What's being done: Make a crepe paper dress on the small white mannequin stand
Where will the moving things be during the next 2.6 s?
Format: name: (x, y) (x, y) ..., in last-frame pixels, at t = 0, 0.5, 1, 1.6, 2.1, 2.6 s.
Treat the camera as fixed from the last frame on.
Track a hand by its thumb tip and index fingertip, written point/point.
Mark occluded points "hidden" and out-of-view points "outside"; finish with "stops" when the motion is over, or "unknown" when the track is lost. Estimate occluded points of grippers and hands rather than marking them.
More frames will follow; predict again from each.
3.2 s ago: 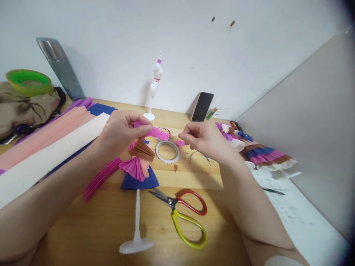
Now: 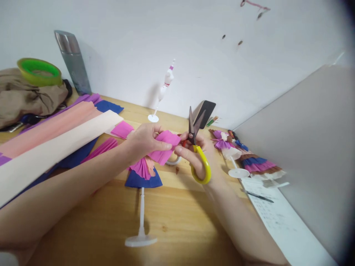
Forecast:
scissors with red and yellow handles: (195, 146) (196, 152) (198, 160) stops
right hand: (173, 148)/(182, 141) (179, 155)/(183, 151) (183, 169)/(179, 150) (182, 167)/(180, 152) (180, 167)/(185, 163) (180, 167)/(185, 164)

